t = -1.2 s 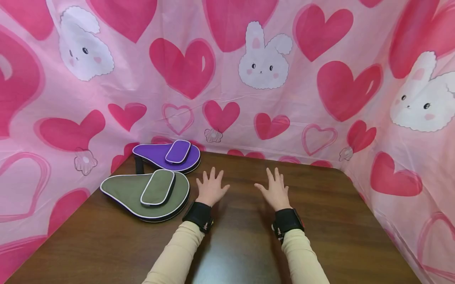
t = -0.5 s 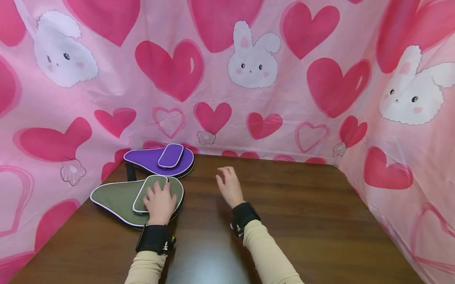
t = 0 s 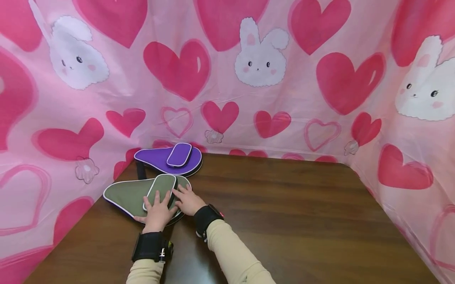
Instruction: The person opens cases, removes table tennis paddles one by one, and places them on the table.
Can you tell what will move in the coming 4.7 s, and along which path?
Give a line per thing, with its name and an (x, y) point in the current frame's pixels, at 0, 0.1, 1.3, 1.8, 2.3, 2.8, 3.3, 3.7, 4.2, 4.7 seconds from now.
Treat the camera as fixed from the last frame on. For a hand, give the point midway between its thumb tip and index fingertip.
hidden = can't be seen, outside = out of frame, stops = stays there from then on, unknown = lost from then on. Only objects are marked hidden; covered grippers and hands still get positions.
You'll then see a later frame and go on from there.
olive green paddle case: (148, 198) (148, 197) (185, 207) (205, 207) (221, 202) (234, 194) (241, 192) (243, 193) stops
right hand: (170, 197) (169, 198) (209, 205) (228, 211) (241, 212) (245, 213) (246, 214) (246, 215) (253, 220) (272, 216)

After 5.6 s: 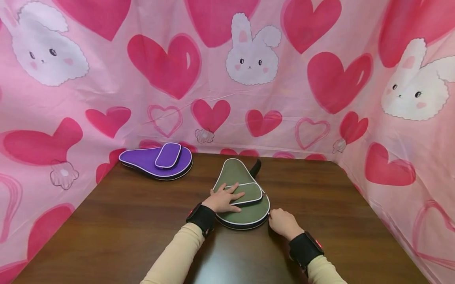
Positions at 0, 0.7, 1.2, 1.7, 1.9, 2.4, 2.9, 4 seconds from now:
left hand: (240, 204) (240, 203) (240, 206) (245, 213) (246, 215) (247, 214) (248, 213) (222, 198)
right hand: (269, 222) (257, 232) (266, 226) (276, 210) (276, 205) (276, 204) (277, 214) (275, 218)

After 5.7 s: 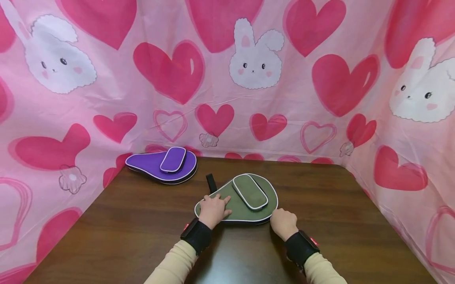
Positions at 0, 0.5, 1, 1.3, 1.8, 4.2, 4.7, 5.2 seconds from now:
olive green paddle case: (240, 200) (241, 200) (239, 199) (237, 198) (238, 199) (237, 200) (232, 200) (228, 199)
left hand: (227, 207) (227, 207) (227, 211) (228, 212) (228, 211) (237, 222) (246, 219) (252, 216)

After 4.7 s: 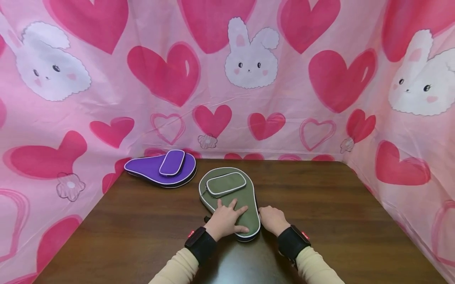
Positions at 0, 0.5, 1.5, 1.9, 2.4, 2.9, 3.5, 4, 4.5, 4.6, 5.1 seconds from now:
olive green paddle case: (231, 203) (227, 202) (226, 203) (221, 206) (220, 209) stops
left hand: (246, 222) (252, 218) (244, 217) (243, 216) (244, 214) stops
right hand: (257, 219) (265, 225) (267, 222) (267, 212) (267, 208) (273, 216) (267, 230) (261, 232) (260, 233) (261, 233) (239, 194)

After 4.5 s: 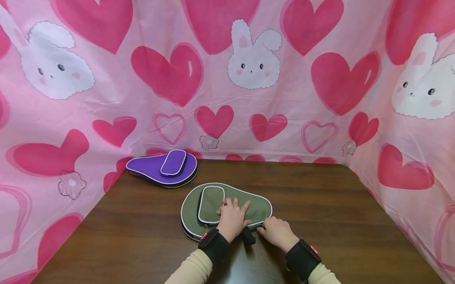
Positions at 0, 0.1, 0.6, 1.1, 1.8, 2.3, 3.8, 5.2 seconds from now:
olive green paddle case: (223, 211) (223, 211) (222, 211) (222, 213) (229, 205) (235, 202) (245, 203) (224, 204)
left hand: (247, 214) (248, 214) (247, 215) (245, 216) (247, 216) (244, 214) (252, 227) (183, 164)
right hand: (260, 235) (261, 234) (240, 195) (228, 197) (238, 195) (248, 202) (265, 199) (197, 227)

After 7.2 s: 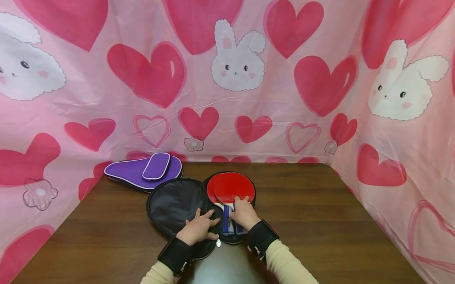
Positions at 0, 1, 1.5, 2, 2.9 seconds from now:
red table tennis paddle: (235, 195) (305, 187) (319, 187) stops
right hand: (231, 209) (308, 198) (325, 196) (328, 196) (279, 173)

